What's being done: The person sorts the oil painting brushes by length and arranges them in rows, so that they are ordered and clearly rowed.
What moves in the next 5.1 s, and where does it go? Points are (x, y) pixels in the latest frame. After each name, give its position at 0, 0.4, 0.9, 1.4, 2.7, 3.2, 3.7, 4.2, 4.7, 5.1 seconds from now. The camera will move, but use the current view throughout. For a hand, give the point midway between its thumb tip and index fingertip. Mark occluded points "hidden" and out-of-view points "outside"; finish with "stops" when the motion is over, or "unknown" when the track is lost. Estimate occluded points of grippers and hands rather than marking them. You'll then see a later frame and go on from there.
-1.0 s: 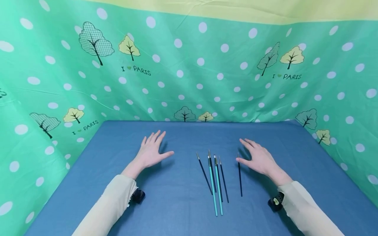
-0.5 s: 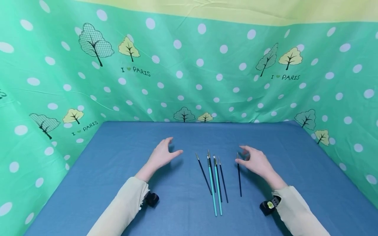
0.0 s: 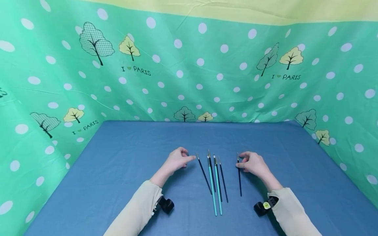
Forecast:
short dark blue paintbrush: (204, 175) (204, 175) (205, 174) (196, 172) (183, 160) (175, 149) (167, 145) (161, 143) stops
left hand: (189, 155) (197, 161) (201, 162) (198, 161) (184, 147) (174, 138) (165, 133) (159, 133) stops

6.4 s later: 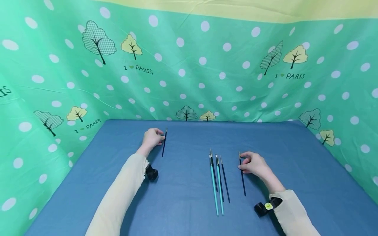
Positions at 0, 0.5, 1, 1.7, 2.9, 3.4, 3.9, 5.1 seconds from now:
long teal paintbrush: (214, 186) (214, 186) (214, 186) (214, 186) (211, 185) (211, 185) (206, 182) (188, 183)
left hand: (161, 136) (167, 140) (184, 149) (205, 166) (211, 171) (211, 172) (210, 170) (189, 168)

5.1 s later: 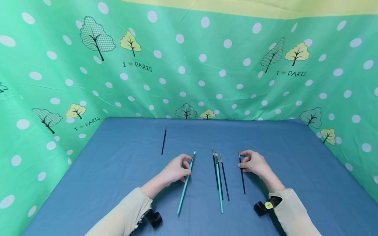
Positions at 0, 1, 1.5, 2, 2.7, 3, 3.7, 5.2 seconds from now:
long teal paintbrush: (187, 182) (160, 188) (153, 191) (153, 191) (153, 190) (155, 180) stops
left hand: (189, 167) (160, 171) (154, 175) (155, 176) (155, 174) (162, 167) (196, 166) (213, 158)

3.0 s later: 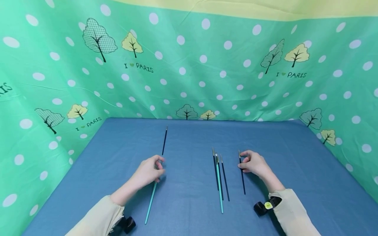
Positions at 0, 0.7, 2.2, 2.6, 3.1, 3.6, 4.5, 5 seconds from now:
short dark blue paintbrush: (216, 170) (216, 170) (216, 170) (212, 167) (206, 165) (203, 162) (181, 143) (175, 141)
left hand: (163, 167) (196, 166) (214, 158) (210, 154) (208, 156) (205, 153) (181, 135) (173, 132)

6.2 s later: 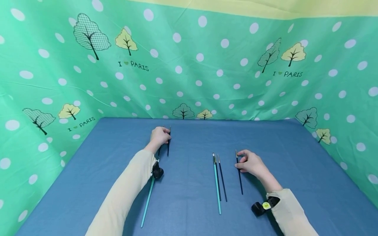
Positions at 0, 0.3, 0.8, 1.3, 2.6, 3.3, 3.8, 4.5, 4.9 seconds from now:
long teal paintbrush: (217, 184) (217, 184) (217, 184) (217, 184) (217, 185) (211, 182) (209, 181) (203, 186) (194, 189)
left hand: (167, 134) (168, 135) (170, 135) (184, 146) (215, 168) (212, 167) (212, 168) (206, 170) (195, 172)

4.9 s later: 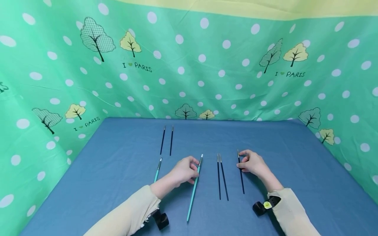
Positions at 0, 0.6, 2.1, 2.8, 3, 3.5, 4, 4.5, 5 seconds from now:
long teal paintbrush: (195, 187) (172, 190) (161, 190) stops
left hand: (197, 171) (175, 173) (163, 174) (164, 172) (169, 169) (187, 167) (208, 166) (217, 170) (216, 170)

